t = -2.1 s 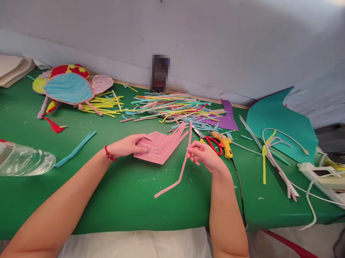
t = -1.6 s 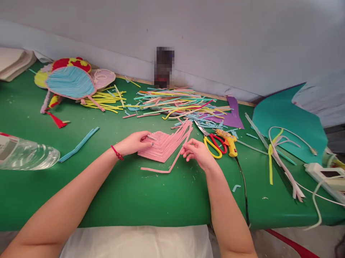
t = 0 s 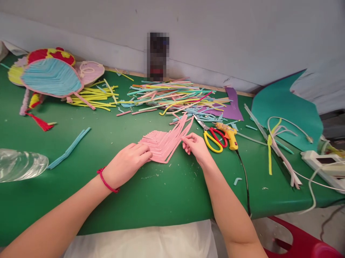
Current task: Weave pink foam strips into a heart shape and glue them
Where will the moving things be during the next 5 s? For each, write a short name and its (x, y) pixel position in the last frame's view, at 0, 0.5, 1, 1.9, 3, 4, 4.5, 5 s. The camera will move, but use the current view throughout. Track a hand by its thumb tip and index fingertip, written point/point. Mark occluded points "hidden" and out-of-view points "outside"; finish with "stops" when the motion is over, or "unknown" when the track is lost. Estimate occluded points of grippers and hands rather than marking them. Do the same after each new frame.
left hand: (148, 156)/(148, 160) (147, 157)/(147, 164) (145, 155)/(143, 162) (147, 155)/(146, 158) (134, 156)/(134, 156) (135, 153)/(134, 158) (144, 152)/(140, 157) (147, 157)/(147, 160)
right hand: (180, 137)/(185, 140) (179, 137)/(185, 141) (180, 139)/(185, 142) (181, 140)/(184, 144) (162, 152)/(161, 154) (153, 160)/(153, 161) (172, 148)/(170, 149) (163, 161)/(163, 161)

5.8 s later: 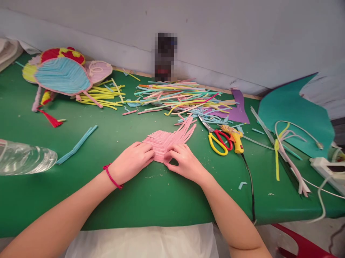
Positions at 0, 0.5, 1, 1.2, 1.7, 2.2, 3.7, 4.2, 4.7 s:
left hand: (153, 156)/(150, 159) (146, 152)/(146, 154) (137, 154)/(138, 156) (138, 153)/(138, 156) (141, 152)/(140, 155) (153, 158)/(153, 160) (139, 144)/(137, 145) (142, 144)/(141, 146) (148, 144)/(144, 140)
right hand: (167, 162)/(166, 161) (167, 162)/(167, 157) (171, 157)/(170, 157) (171, 156)/(170, 157) (172, 155)/(169, 156) (173, 161)/(171, 158) (190, 140)/(189, 141) (188, 143)/(187, 145) (185, 144)/(184, 145)

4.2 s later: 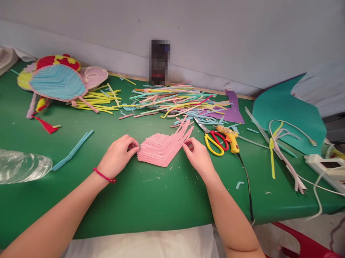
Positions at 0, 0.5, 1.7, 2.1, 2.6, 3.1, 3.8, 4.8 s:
pink woven heart piece: (162, 149) (160, 148) (151, 145) (153, 144) (153, 149) (155, 146) (155, 146) (150, 145)
left hand: (138, 148)/(137, 150) (144, 148)/(140, 143) (154, 162)/(153, 165) (153, 163)/(153, 164) (138, 142)/(139, 140) (158, 165)/(162, 160) (159, 168)/(162, 161) (159, 170)/(166, 156)
right hand: (184, 145)/(184, 146) (181, 146)/(180, 147) (157, 160)/(156, 162) (158, 160)/(156, 161) (185, 138)/(182, 136) (177, 147)/(174, 147) (173, 149)/(171, 149) (174, 147)/(172, 147)

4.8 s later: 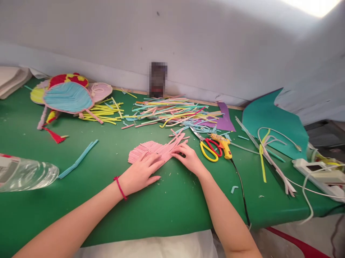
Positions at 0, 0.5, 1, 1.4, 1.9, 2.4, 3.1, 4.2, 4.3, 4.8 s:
pink woven heart piece: (154, 152) (151, 152) (147, 156) (152, 154) stops
long pink strip: hidden hidden hidden hidden (147, 113) (146, 110) (170, 179) (208, 190) (204, 193) (154, 174)
left hand: (159, 176)/(165, 162) (160, 178)/(165, 166) (151, 157)/(158, 155) (137, 114)/(137, 115) (140, 113)/(141, 116) (127, 106)/(128, 111) (143, 192)/(141, 194) unknown
right hand: (173, 154)/(171, 154) (180, 143)/(176, 140) (159, 116)/(152, 113) (163, 114)/(156, 111) (160, 115)/(154, 110) (164, 113)/(160, 108) (145, 139)/(139, 140) (175, 152)/(168, 155) (177, 150)/(170, 153) (174, 147)/(170, 152)

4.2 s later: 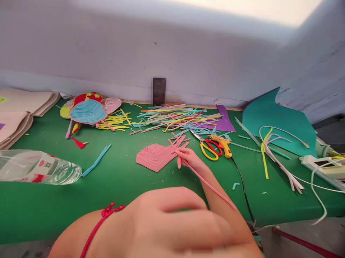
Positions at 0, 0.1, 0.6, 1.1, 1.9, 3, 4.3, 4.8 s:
pink woven heart piece: (157, 157) (157, 157) (157, 157) (157, 157) (158, 155) (166, 156) (161, 146) (160, 147)
long pink strip: (206, 183) (202, 185) (158, 170) (170, 164) (228, 139) (219, 132) (176, 152) (169, 159)
right hand: (176, 151)/(170, 154) (177, 149)/(172, 153) (174, 146)/(171, 151) (189, 139)/(187, 141) (227, 137)/(219, 134) (213, 137)/(208, 131) (170, 157)/(162, 156) (166, 158)/(166, 161)

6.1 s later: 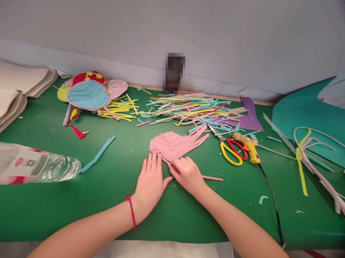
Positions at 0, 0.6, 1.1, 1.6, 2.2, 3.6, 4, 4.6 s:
long pink strip: (185, 170) (185, 170) (185, 170) (186, 170) (186, 170) (190, 170) (190, 169) (195, 162)
right hand: (172, 164)/(173, 171) (172, 164)/(173, 172) (171, 163)/(172, 170) (174, 162)/(175, 166) (174, 163)/(175, 168) (177, 163)/(174, 164) stops

